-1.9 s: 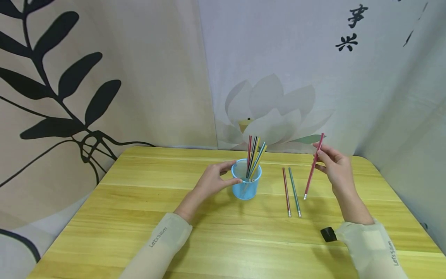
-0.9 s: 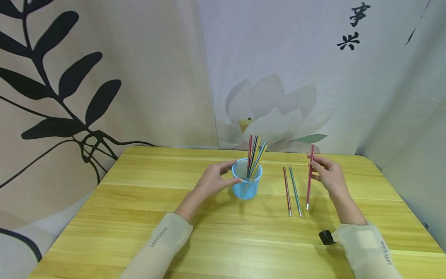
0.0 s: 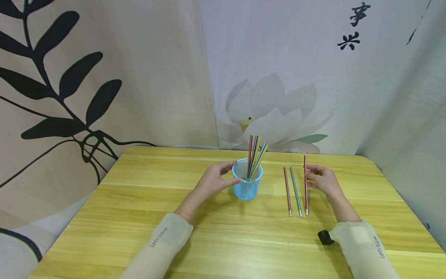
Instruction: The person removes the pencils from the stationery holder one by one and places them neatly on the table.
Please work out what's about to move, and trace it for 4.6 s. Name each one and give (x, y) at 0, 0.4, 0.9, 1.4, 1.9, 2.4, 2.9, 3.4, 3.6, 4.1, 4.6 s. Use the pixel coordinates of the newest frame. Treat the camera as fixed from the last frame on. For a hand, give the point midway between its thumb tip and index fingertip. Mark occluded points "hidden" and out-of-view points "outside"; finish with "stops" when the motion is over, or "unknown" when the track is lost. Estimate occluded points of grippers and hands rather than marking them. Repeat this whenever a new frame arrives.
right hand: (301, 169) (299, 173) (298, 176) (297, 178) (297, 178) (298, 176) (297, 173) (293, 171) (292, 170) (287, 168) (280, 169)

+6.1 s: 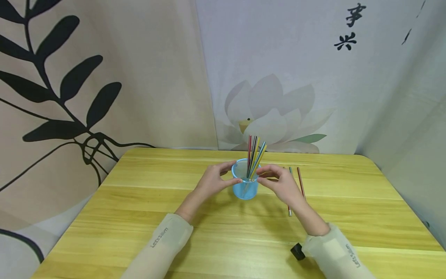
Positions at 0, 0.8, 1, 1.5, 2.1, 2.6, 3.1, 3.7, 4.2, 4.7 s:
teal pencil: hidden hidden hidden (248, 184) (253, 174) (262, 164) (271, 158) (284, 151) (295, 152) (306, 155)
right hand: (253, 176) (245, 179) (245, 180) (246, 178) (257, 167) (268, 156) (277, 150) (292, 141) (302, 139) (310, 140)

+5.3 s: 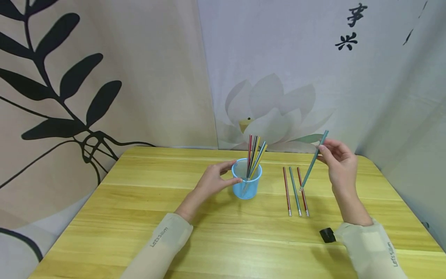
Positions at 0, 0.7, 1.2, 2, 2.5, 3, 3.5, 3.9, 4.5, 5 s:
teal pencil: (314, 160) (316, 167) (317, 169) (319, 175) (316, 178) (315, 184) (315, 185) (314, 187) stops
right hand: (316, 144) (319, 149) (319, 151) (316, 156) (313, 160) (310, 165) (308, 168) (308, 169) (306, 171) (305, 173)

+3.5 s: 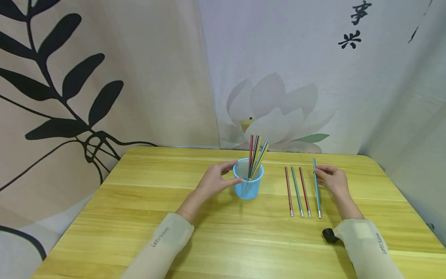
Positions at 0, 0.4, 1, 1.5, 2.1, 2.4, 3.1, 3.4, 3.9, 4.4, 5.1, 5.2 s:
teal pencil: (317, 188) (317, 189) (315, 191) (315, 191) (315, 191) (314, 191) (317, 199) stops
right hand: (310, 168) (310, 169) (308, 171) (307, 173) (306, 175) (306, 174) (307, 172) (305, 171) (301, 170) (296, 170) (283, 169) (280, 169)

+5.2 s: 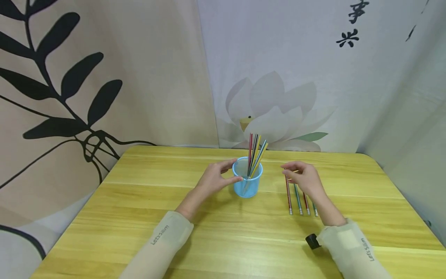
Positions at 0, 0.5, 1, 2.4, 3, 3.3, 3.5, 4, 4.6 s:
blue pencil: hidden hidden hidden (246, 184) (251, 174) (255, 167) (258, 165) (272, 155) (288, 149)
right hand: (278, 168) (265, 170) (254, 173) (243, 179) (248, 169) (253, 164) (259, 159) (275, 147) (292, 137)

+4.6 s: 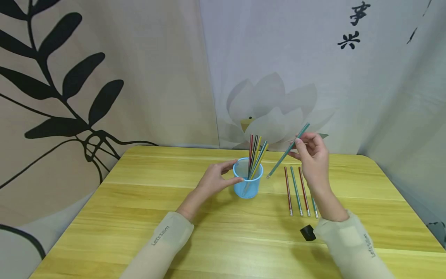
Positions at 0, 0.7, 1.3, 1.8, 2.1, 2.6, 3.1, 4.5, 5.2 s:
blue pencil: (289, 150) (299, 156) (312, 159) (319, 163) (321, 166) (323, 171) (323, 176) (321, 187) (315, 192)
right hand: (293, 138) (301, 140) (311, 145) (317, 148) (318, 150) (320, 154) (320, 159) (315, 172) (310, 176)

